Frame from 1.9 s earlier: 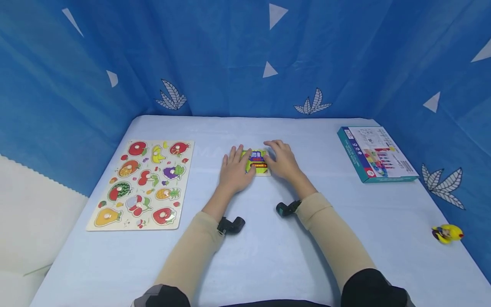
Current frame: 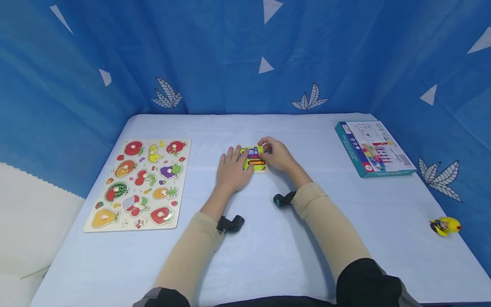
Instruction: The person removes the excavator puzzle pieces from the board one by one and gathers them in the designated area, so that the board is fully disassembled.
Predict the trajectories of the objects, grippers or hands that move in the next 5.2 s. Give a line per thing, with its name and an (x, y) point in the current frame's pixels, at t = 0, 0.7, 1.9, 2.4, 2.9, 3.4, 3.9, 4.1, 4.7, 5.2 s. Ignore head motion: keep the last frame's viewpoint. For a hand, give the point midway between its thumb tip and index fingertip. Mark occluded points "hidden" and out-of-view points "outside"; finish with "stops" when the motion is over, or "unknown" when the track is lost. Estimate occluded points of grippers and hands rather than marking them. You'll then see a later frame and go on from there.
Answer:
yellow-green corner jigsaw piece with purple edge: (261, 149) (295, 137) (314, 138) stops
right hand: (258, 148) (296, 135) (316, 137) (316, 136) (316, 136) (316, 138) (316, 138) (316, 138) (298, 133) (265, 144)

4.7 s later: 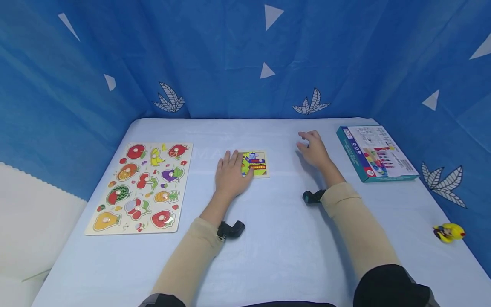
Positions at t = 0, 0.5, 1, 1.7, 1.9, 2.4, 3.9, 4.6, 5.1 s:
jigsaw piece with excavator cab window: (252, 155) (252, 155) (252, 155) (252, 155) (253, 155) (258, 149) (295, 141) stops
right hand: (299, 137) (267, 148) (254, 153) (252, 154) (253, 154) (260, 147) (298, 140) stops

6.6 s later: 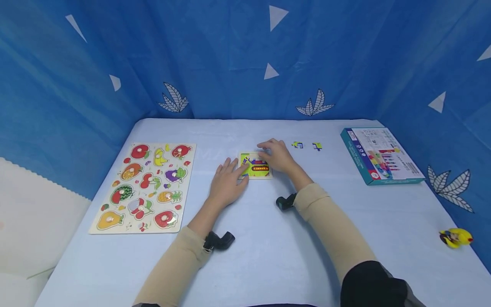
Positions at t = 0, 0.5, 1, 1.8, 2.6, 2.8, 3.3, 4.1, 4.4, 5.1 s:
right hand: (257, 149) (248, 153) (247, 154) (245, 156) (247, 157) (247, 157) (248, 157) (243, 157) (243, 157) (248, 156)

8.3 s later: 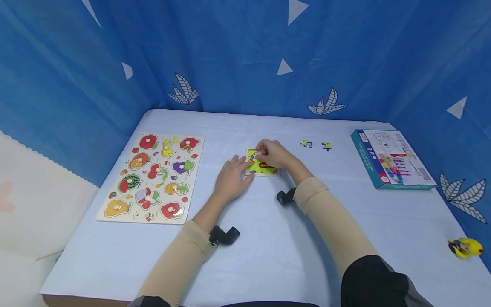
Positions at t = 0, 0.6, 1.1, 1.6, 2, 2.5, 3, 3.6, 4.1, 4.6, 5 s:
yellow-green corner jigsaw piece with excavator arm: (252, 153) (252, 153) (252, 153) (253, 153) (252, 152) (253, 152) (253, 151) (276, 140) (290, 139) stops
right hand: (255, 154) (256, 155) (255, 156) (255, 155) (253, 150) (254, 151) (254, 150) (277, 138) (291, 137) stops

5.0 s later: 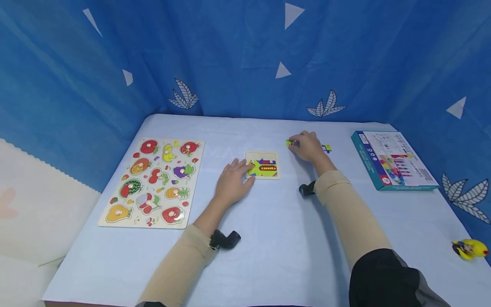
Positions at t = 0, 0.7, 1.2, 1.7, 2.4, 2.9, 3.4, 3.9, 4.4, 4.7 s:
right hand: (290, 142) (284, 145) (277, 153) (275, 161) (273, 163) (273, 163) stops

